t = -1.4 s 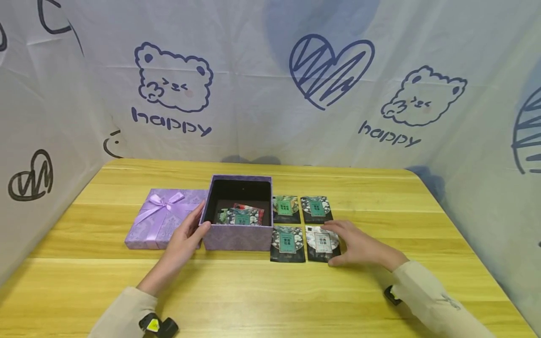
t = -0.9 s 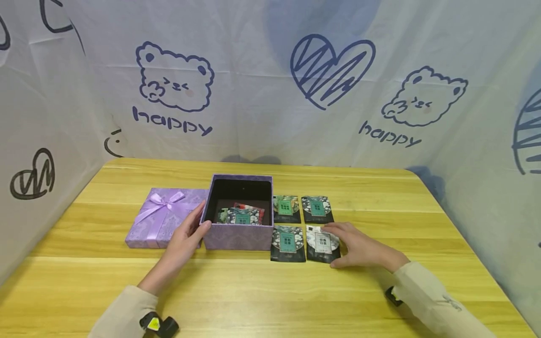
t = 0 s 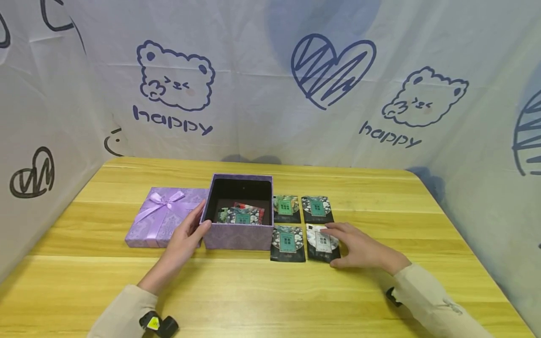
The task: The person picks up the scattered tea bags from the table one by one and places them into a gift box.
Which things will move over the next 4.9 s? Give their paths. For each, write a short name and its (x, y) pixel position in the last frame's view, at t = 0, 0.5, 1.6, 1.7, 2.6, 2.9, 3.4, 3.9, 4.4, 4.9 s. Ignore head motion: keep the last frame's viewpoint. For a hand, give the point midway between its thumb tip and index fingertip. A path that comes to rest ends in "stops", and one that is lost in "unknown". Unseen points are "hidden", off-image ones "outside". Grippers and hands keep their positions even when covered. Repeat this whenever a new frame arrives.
white-label tea bag: (323, 242) (323, 237) (313, 221) (311, 220) (302, 194) (296, 189) (280, 185) (261, 184) (246, 189) (234, 193)
right hand: (320, 242) (320, 237) (311, 221) (309, 219) (301, 194) (295, 190) (281, 185) (262, 183) (247, 187) (236, 189)

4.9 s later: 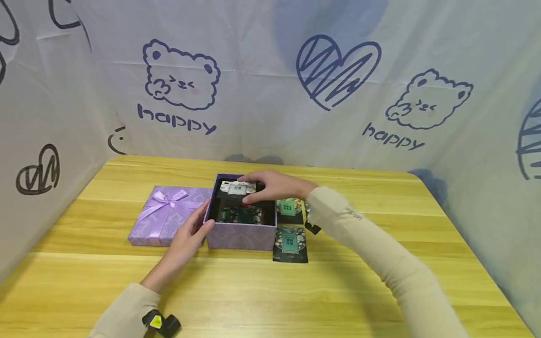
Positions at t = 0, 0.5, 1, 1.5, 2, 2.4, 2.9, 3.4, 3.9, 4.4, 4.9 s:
white-label tea bag: (238, 192) (232, 199) (231, 211) stops
teal-label tea bag: (309, 211) (309, 211) (309, 211) (309, 211) (309, 211) (309, 211) (309, 211) (309, 211) (322, 208) (323, 207) (326, 206)
right hand: (240, 189) (234, 195) (232, 195) (239, 187) (266, 177) (284, 182) (301, 196) (311, 204) (316, 208) stops

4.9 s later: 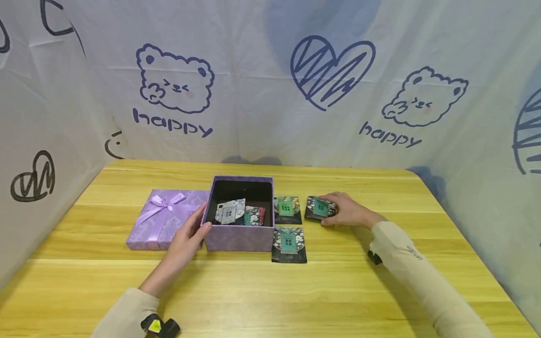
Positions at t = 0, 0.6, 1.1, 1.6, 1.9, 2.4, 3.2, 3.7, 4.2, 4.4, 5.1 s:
teal-label tea bag: (321, 208) (322, 207) (318, 204) (309, 204) (305, 204) (295, 204) (283, 201) (269, 199) (256, 198) (254, 198) (257, 211)
right hand: (315, 207) (316, 205) (313, 203) (306, 203) (300, 204) (292, 203) (281, 200) (267, 197) (254, 195) stops

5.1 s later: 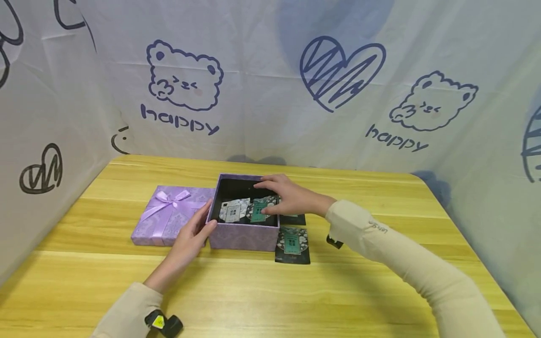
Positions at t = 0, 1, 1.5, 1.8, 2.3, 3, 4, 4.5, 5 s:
teal-label tea bag: (292, 245) (292, 245) (292, 245) (292, 245) (292, 245) (293, 244) (296, 242) (296, 236) (301, 224)
right hand: (257, 197) (282, 197) (291, 215) (293, 223) (295, 237) (294, 242) (296, 239) (297, 235) (302, 223)

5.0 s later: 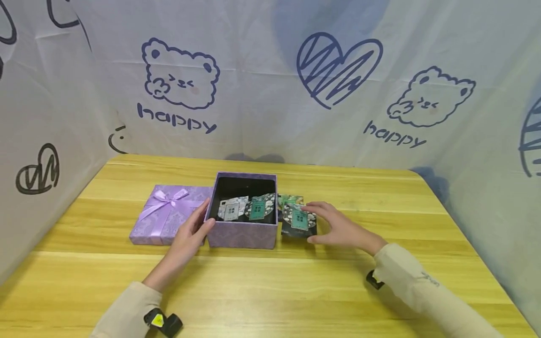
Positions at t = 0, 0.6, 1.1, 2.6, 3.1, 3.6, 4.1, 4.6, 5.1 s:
teal-label tea bag: (299, 222) (299, 212) (300, 198) (272, 188) (259, 190) (249, 193) (245, 199) (237, 214) (237, 214)
right hand: (300, 221) (300, 212) (303, 199) (275, 190) (263, 191) (253, 195) (249, 200) (252, 198) (265, 189)

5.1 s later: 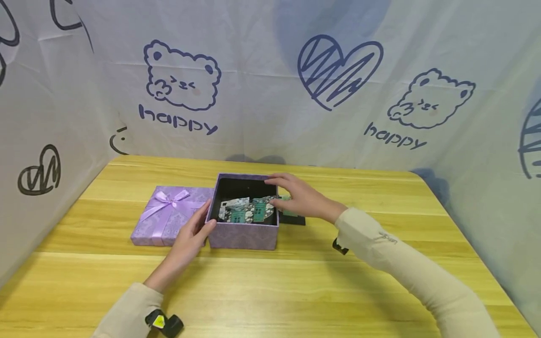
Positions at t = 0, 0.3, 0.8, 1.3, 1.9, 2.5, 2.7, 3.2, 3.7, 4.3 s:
right hand: (266, 190) (276, 188) (284, 195) (287, 203) (291, 207) stops

